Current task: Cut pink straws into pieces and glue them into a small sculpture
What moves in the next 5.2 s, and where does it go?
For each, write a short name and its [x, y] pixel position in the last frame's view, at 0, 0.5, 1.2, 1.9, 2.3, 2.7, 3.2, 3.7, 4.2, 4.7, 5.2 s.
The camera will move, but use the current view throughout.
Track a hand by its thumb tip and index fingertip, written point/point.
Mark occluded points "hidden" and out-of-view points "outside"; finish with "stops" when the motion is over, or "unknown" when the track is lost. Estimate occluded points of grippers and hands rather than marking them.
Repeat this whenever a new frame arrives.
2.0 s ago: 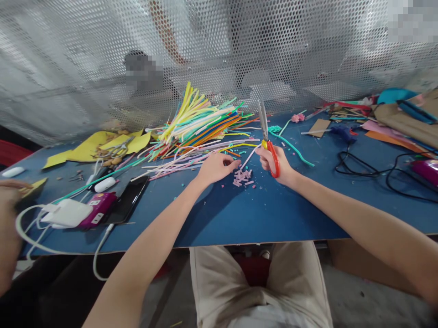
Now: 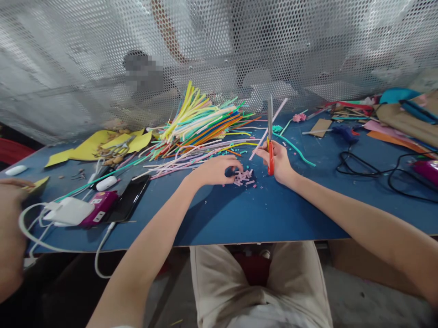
red and yellow scissors: [270, 142] [267, 144] [265, 145] [265, 145] [265, 145] [263, 147] [260, 151] [258, 162] [258, 162] [257, 162] [264, 146]
long pink straw: [268, 128] [267, 131] [262, 130] [262, 128] [263, 126] [261, 126] [227, 103] [255, 119] [264, 119] [255, 120] [234, 147]
left hand: [234, 176]/[241, 174] [238, 173]/[239, 173] [245, 160]/[244, 168] [252, 161]/[252, 165] [252, 162]/[253, 162] [251, 161]/[251, 161] [229, 141]/[229, 141] [238, 155]/[237, 155] [240, 157]/[239, 157] [238, 156]/[237, 155] [244, 169]/[243, 169]
right hand: [254, 150]/[264, 151] [253, 152]/[262, 152] [251, 156]/[259, 153] [251, 156]/[259, 152] [250, 157]/[259, 153] [249, 158]/[257, 153] [249, 163]/[264, 158] [250, 176]/[258, 171] [251, 181]/[257, 174] [257, 176]/[258, 171] [261, 156]/[265, 155]

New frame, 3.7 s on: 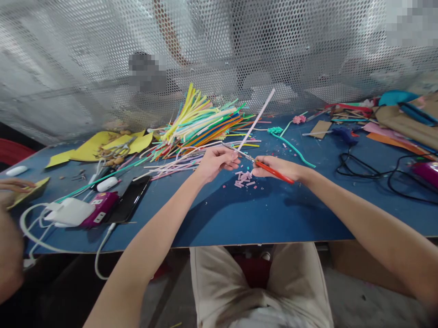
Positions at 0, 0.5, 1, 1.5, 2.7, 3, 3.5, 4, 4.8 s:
red and yellow scissors: [259, 163] [259, 164] [258, 164] [265, 147] [309, 129] [310, 132] [312, 138] [314, 144] [314, 144]
long pink straw: [255, 121] [264, 120] [255, 122] [235, 148] stops
left hand: [238, 156]/[238, 156] [241, 159]/[240, 158] [239, 157]/[237, 156] [245, 170]/[244, 171] [217, 153]/[217, 153] [217, 153]/[218, 152] [202, 146]/[202, 143] [220, 153]/[220, 152] [235, 154]/[236, 153]
right hand: [251, 177]/[259, 172] [252, 182]/[257, 175] [258, 177]/[259, 172] [261, 157]/[265, 156] [306, 135]/[314, 134] unknown

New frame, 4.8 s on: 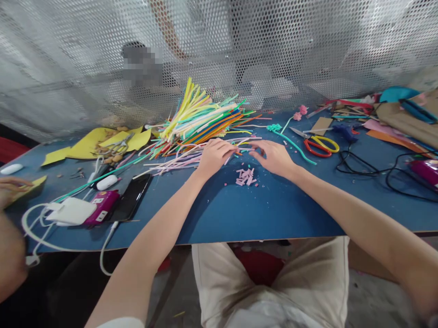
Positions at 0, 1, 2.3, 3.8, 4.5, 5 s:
short pink straw piece: hidden [246, 149] [243, 153] [250, 161] [260, 179] [260, 177]
left hand: [236, 151]/[237, 150] [237, 153]/[241, 145] [234, 158]/[231, 157] [242, 168]/[245, 161] [248, 176]/[246, 176] [237, 176]/[234, 176]
right hand: [253, 152]/[248, 146] [257, 152]/[252, 152] [259, 168]/[259, 170] [262, 170]/[260, 172] [263, 164]/[261, 163] [265, 165]/[254, 166]

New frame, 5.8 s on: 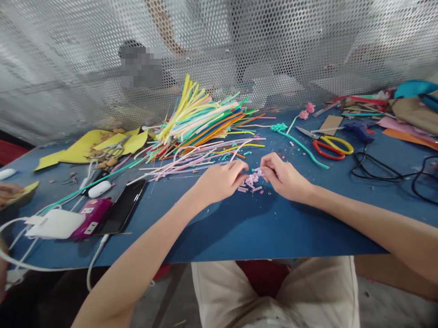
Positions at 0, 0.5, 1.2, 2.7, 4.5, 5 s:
short pink straw piece: [259, 171] [258, 173] [257, 174] [252, 164] [269, 185] [267, 189]
dark blue glue gun: [358, 133] [358, 133] [358, 133] [358, 133] hidden [387, 104]
left hand: [246, 176]/[245, 172] [253, 178]/[251, 175] [253, 178]/[252, 178] [240, 166]/[239, 167] [249, 183]/[259, 183] [250, 184]/[253, 185]
right hand: [264, 169]/[264, 170] [263, 173]/[263, 173] [262, 176]/[260, 174] [299, 143]/[303, 136] unknown

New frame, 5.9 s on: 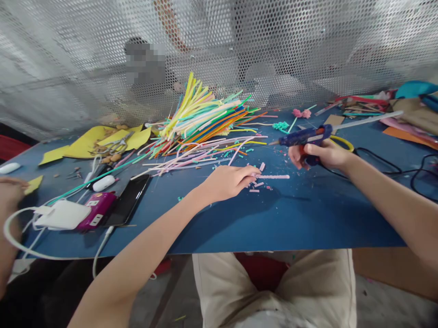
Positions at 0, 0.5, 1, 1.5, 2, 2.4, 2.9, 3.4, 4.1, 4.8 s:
short pink straw piece: [274, 177] [267, 179] [264, 204] [264, 204] [264, 203] [264, 203] [264, 201] [265, 199] [265, 195] [265, 193]
dark blue glue gun: [307, 139] [286, 160] [280, 173] [275, 177] [276, 177] [275, 176] [287, 171] [306, 139] stops
left hand: [252, 179]/[258, 176] [243, 180]/[247, 179] [245, 197]/[244, 201] [245, 197]/[243, 201] [245, 197]/[243, 201] [245, 197]/[242, 201] [245, 195]/[243, 198] [247, 195]/[250, 194] [249, 192]/[251, 193] [249, 191]/[248, 192]
right hand: [307, 145]/[300, 158] [288, 162]/[285, 179] [284, 178]/[288, 193] [278, 185]/[290, 194] [277, 188]/[291, 193] [278, 189]/[291, 193] [290, 172]/[297, 186] [309, 141]/[310, 126] [264, 179]/[264, 181] [265, 190]/[257, 190]

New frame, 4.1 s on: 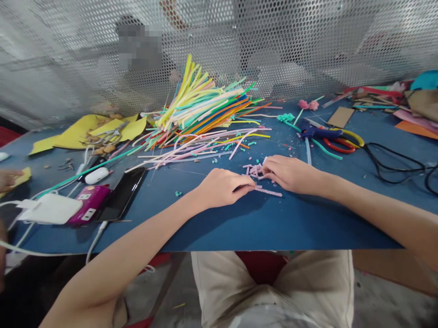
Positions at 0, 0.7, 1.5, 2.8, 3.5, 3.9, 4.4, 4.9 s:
short pink straw piece: [268, 191] [268, 189] [265, 187] [261, 175] [267, 177] [263, 175] stops
left hand: [251, 189]/[253, 189] [252, 187]/[250, 187] [250, 187]/[251, 184] [246, 178]/[252, 173] [247, 179]/[251, 177] [249, 179]/[252, 177] [251, 177]/[253, 172] [251, 176]/[255, 171]
right hand: [267, 175]/[267, 176] [269, 187]/[260, 186] [268, 187]/[260, 188] [266, 176]/[273, 183] [266, 181]/[260, 169] [265, 176]/[261, 174] stops

